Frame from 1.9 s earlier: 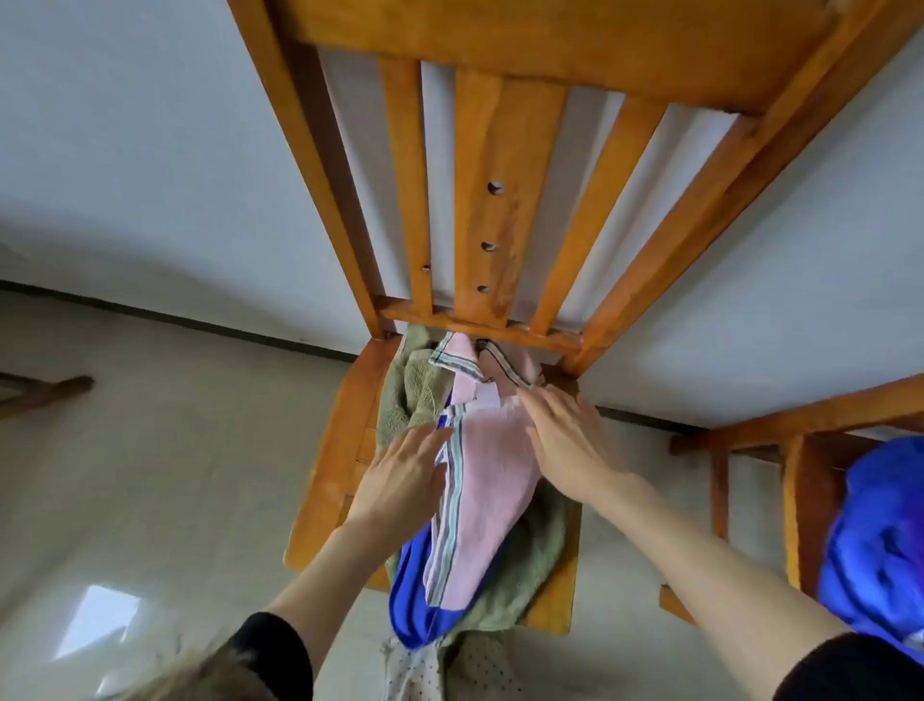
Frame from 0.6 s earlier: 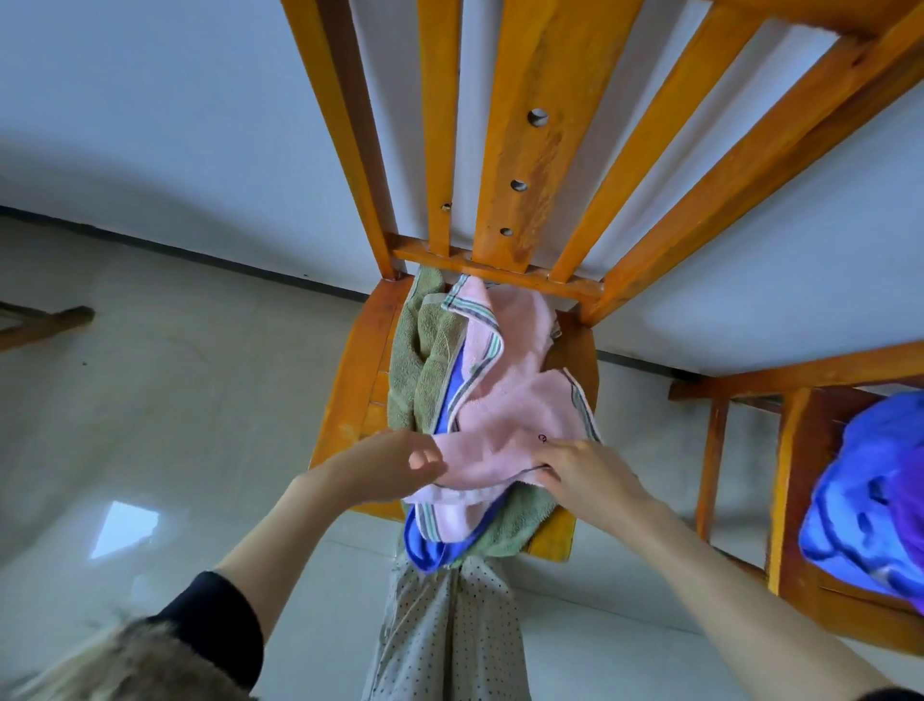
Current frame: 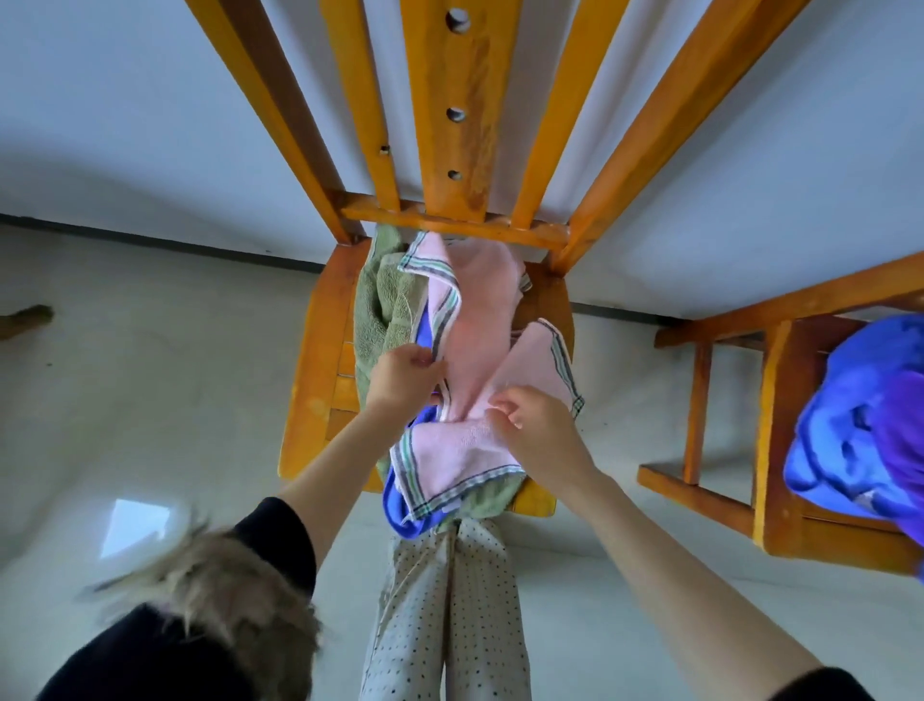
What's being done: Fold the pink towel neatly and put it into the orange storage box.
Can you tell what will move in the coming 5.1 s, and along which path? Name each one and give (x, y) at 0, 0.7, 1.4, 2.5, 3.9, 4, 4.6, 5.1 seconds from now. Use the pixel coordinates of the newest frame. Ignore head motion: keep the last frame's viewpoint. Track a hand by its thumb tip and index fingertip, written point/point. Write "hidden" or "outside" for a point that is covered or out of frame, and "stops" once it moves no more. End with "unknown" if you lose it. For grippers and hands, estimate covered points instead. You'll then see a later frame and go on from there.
pink towel with striped edges: (474, 379) (503, 391) hidden hidden outside outside outside outside
left hand: (440, 366)/(440, 370) (489, 397)/(494, 334) unknown
right hand: (488, 405)/(487, 406) (551, 384)/(533, 379) unknown

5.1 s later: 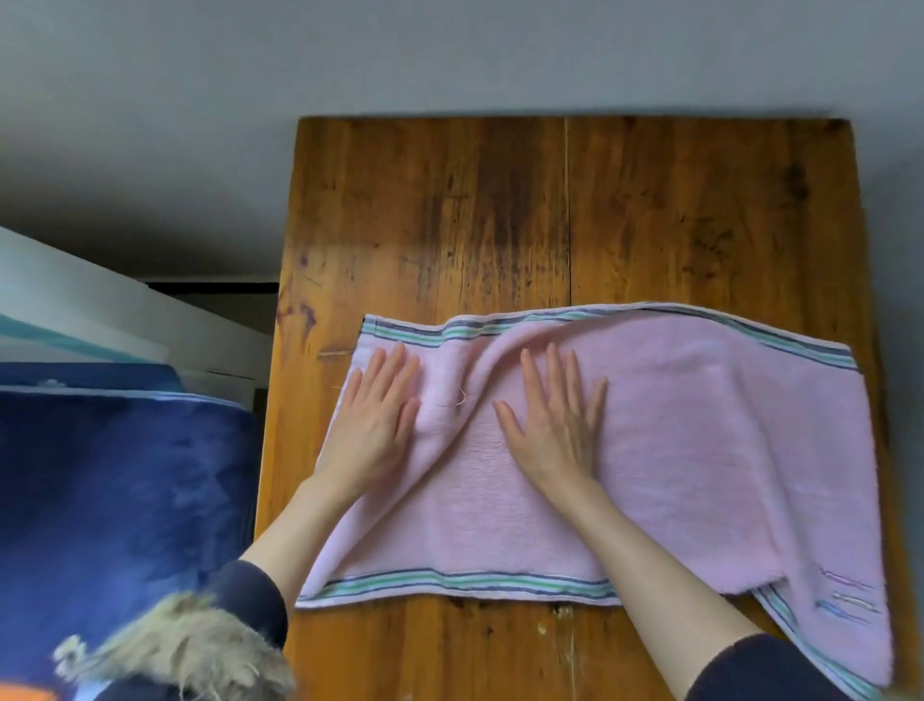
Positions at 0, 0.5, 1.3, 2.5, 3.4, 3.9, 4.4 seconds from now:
pink towel with striped edges: (599, 455) (539, 442) (537, 430) (578, 441) (588, 434) (575, 427) (583, 431)
left hand: (412, 399)/(409, 357) (371, 352)/(364, 312) (446, 412)/(450, 362) (714, 504)/(705, 441) stops
right hand: (500, 405)/(525, 362) (485, 395)/(519, 350) (491, 401)/(504, 363) (840, 440)/(819, 441) (858, 367)/(854, 375) (903, 421)/(909, 405) (882, 514)/(888, 500)

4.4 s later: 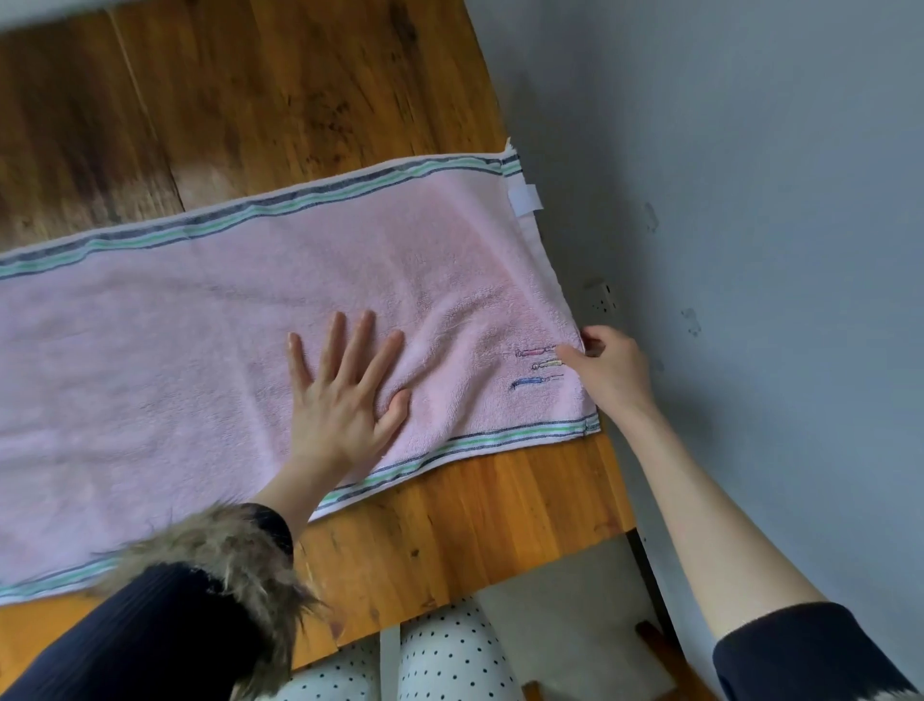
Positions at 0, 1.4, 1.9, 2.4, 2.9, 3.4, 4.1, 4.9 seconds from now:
pink towel with striped edges: (231, 373) (198, 383) (120, 417) outside outside (91, 414) (288, 475) (281, 488)
left hand: (405, 387)/(393, 331) (445, 411)/(435, 417) (257, 458)/(249, 464) outside outside (63, 507)/(13, 467) (223, 482)/(219, 432) (72, 406)/(78, 416)
right hand: (558, 343)/(575, 327) (507, 192)/(506, 202) (255, 165)/(278, 168) outside outside (153, 382)/(134, 312) (383, 455)/(406, 456) (333, 273)/(342, 280)

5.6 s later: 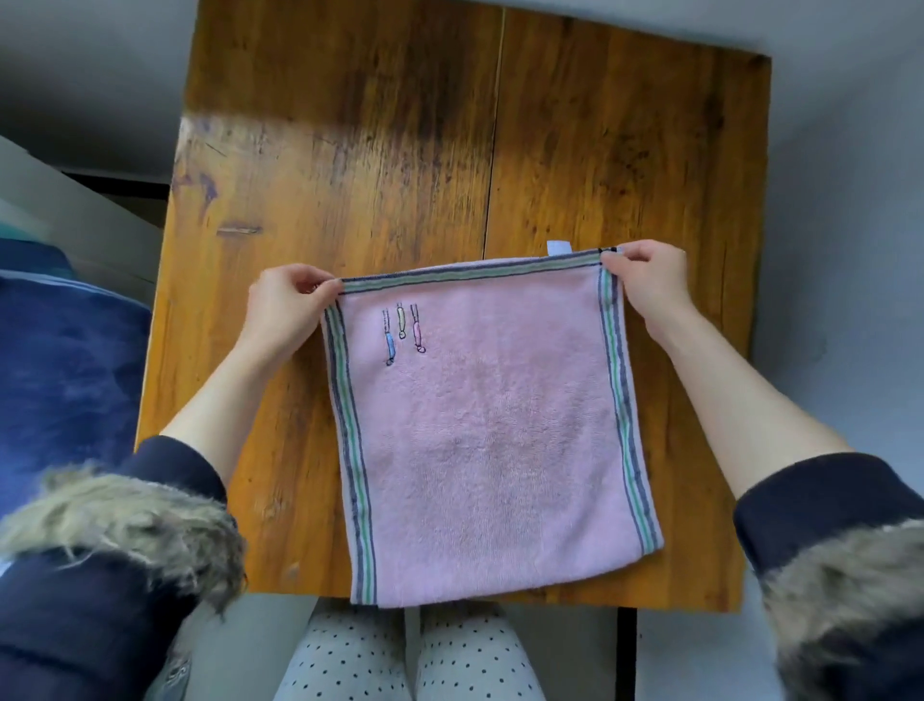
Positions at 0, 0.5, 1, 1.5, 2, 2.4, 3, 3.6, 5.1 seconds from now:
pink towel with striped edges: (488, 426) (492, 423) (488, 432) (491, 280) outside (407, 157) outside (436, 402) (449, 345)
left hand: (336, 276)/(338, 282) (356, 290)/(346, 293) (331, 283)/(327, 286) outside unknown
right hand: (602, 249)/(603, 248) (580, 261)/(584, 264) (630, 256)/(615, 254) outside/(913, 74) outside outside outside (625, 481)/(615, 486) (595, 267)/(600, 266)

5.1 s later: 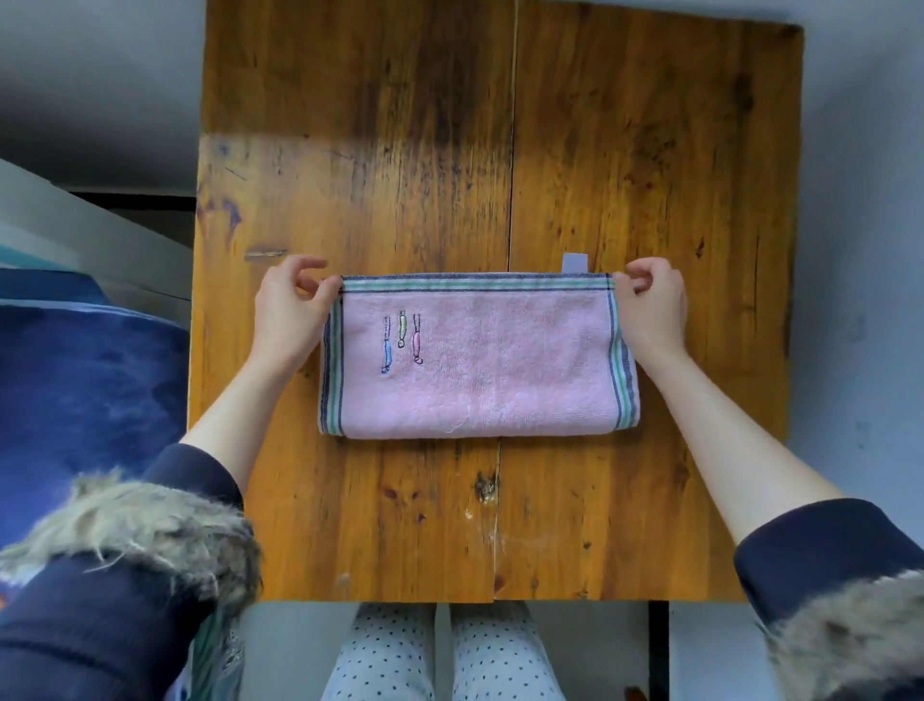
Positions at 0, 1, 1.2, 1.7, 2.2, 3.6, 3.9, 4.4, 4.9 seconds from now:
pink towel with striped edges: (479, 356) (477, 358) (478, 358) (481, 356) (422, 317) (514, 322) (504, 323) stops
left hand: (333, 272)/(326, 259) (400, 342)/(395, 299) (330, 350)/(313, 334) (335, 344)/(327, 347) (278, 281)/(278, 276) (554, 314)/(561, 302) (520, 360)/(512, 309) (497, 341)/(510, 293) (510, 310)/(522, 260)
right hand: (623, 269)/(628, 266) (543, 332)/(562, 283) (496, 358)/(511, 308) (463, 361)/(482, 311) (431, 323)/(453, 275) (587, 332)/(574, 368) (565, 274)/(557, 269) (547, 322)/(548, 279) (534, 313)/(550, 266)

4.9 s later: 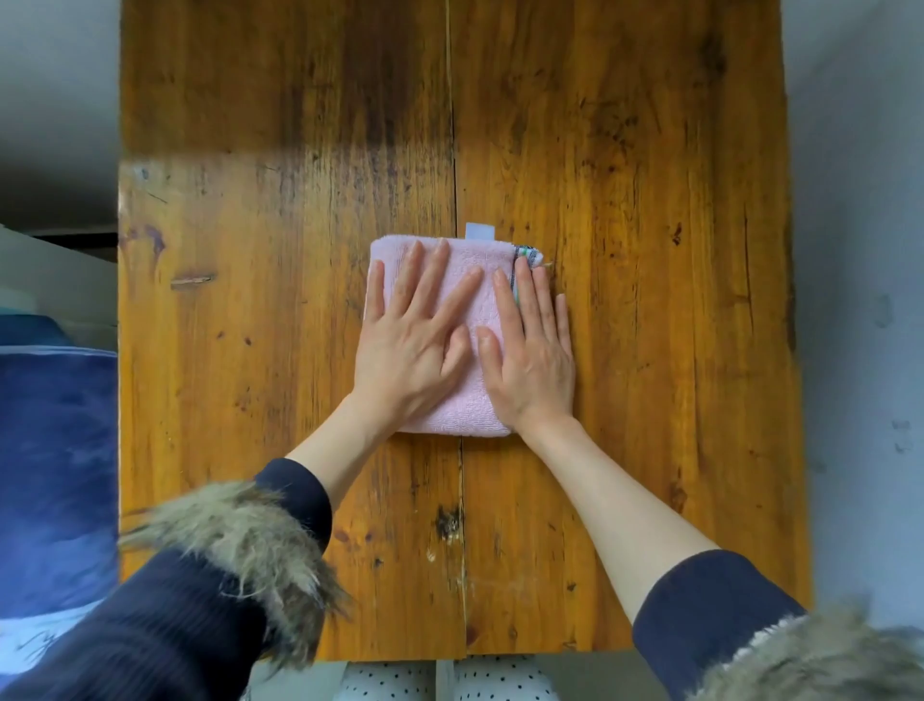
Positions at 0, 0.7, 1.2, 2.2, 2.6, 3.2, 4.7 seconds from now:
pink towel with striped edges: (456, 335) (454, 338) (451, 339) (430, 398) (178, 597) outside outside
left hand: (459, 323)/(469, 265) (455, 364)/(460, 312) (377, 313)/(349, 273) (369, 402)/(354, 370) (72, 648)/(61, 580) outside outside
right hand: (488, 324)/(503, 270) (492, 359)/(503, 307) (533, 323)/(557, 313) (498, 379)/(491, 352) (237, 541)/(227, 505) outside outside

